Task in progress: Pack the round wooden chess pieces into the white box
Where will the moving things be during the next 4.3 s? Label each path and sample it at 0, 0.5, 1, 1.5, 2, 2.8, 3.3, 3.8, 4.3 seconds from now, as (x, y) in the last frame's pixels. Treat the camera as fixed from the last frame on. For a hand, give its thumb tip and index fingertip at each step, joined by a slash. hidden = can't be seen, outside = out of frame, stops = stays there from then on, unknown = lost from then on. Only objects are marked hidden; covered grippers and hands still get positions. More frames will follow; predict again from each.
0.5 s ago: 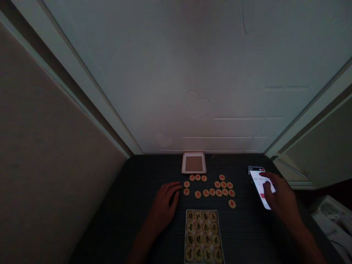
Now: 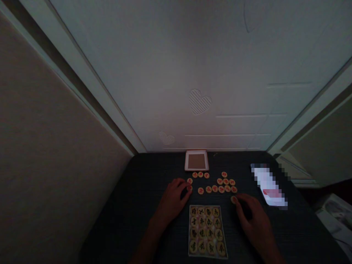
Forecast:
left hand: (189, 192)/(192, 188) (190, 194)/(192, 193) (189, 194)/(191, 193) (189, 190)/(190, 187) (193, 184)/(193, 183) (220, 173)/(224, 171) (226, 176)/(229, 175) (225, 175)/(227, 174) (224, 175)/(226, 172)

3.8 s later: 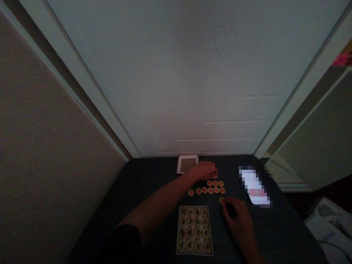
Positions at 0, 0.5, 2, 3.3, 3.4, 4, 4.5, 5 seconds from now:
round wooden chess piece with red character: (214, 176) (213, 175) (214, 175) (203, 192) (198, 203) (183, 215) stops
left hand: (214, 178)/(216, 177) (213, 177)/(216, 175) (211, 175)/(217, 171) (179, 209)/(182, 206) (178, 208)/(181, 205) (179, 213)/(183, 210) (183, 217)/(186, 212) (179, 210)/(183, 206)
right hand: (222, 205)/(223, 202) (223, 206)/(224, 202) (222, 206)/(223, 202) (202, 192)/(199, 189) (197, 205)/(195, 202) (183, 213)/(183, 214) (201, 218)/(200, 211) (208, 222)/(208, 215)

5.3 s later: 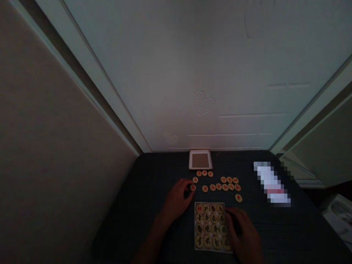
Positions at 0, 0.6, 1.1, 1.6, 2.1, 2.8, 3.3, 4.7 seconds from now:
left hand: (192, 192)/(195, 186) (201, 212)/(202, 209) (194, 191)/(198, 188) (196, 198)/(198, 194) (197, 210)/(201, 208) (196, 191)/(199, 190) (195, 193)/(200, 189) (207, 191)/(208, 189)
right hand: (228, 217)/(226, 212) (228, 217)/(226, 212) (228, 215)/(226, 210) (223, 220)/(221, 212) (204, 214)/(199, 213) (242, 207)/(241, 199) (231, 210)/(228, 203) (243, 206)/(241, 198)

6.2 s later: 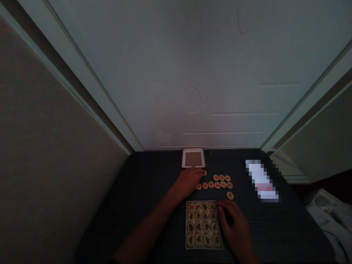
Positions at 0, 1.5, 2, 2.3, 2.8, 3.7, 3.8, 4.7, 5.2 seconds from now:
round wooden chess piece with red character: (204, 173) (206, 203) (198, 208) stops
left hand: (202, 178)/(209, 176) (190, 207)/(192, 200) (190, 211)/(193, 208) (190, 212)/(192, 209) (192, 213)/(193, 203) (193, 212)/(194, 206) (193, 212)/(194, 206) (191, 181)/(194, 177) (200, 172)/(204, 171)
right hand: (221, 210)/(217, 206) (209, 203)/(206, 199) (201, 210)/(197, 211) (201, 208)/(197, 208) (201, 212)/(197, 211) (202, 213)/(198, 212) (202, 212)/(197, 211) (232, 206)/(230, 201) (239, 212)/(236, 205)

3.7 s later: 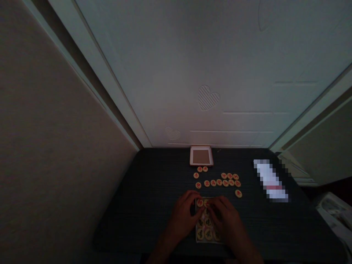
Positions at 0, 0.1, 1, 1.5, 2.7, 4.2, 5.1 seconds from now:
round wooden chess piece with red character: (236, 177) (236, 177) (236, 177) (236, 177) (237, 174) (212, 216) (201, 212)
left hand: (203, 207)/(204, 201) (202, 207)/(204, 201) (200, 177)/(203, 173) (209, 169)/(212, 168) (190, 199)/(192, 201) (208, 216)/(209, 215) (198, 202)/(202, 200)
right hand: (211, 209)/(207, 207) (211, 207)/(206, 206) (241, 203)/(239, 198) (248, 209)/(245, 202) (237, 172)/(235, 171) (211, 223)/(206, 214) (206, 222)/(199, 217)

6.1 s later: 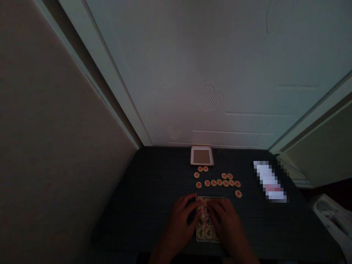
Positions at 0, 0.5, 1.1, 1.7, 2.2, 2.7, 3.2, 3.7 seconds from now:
left hand: (197, 212)/(203, 203) (197, 220)/(199, 203) (195, 201)/(197, 188) (204, 175)/(207, 170) (224, 170)/(223, 172) (233, 173)/(234, 171) (234, 172)/(233, 171) (231, 185)/(230, 178)
right hand: (211, 210)/(206, 205) (231, 221)/(229, 209) (240, 221)/(237, 211) (257, 218)/(253, 209) (258, 219)/(254, 211) (260, 218)/(255, 212) (261, 218)/(255, 212) (257, 213)/(253, 206)

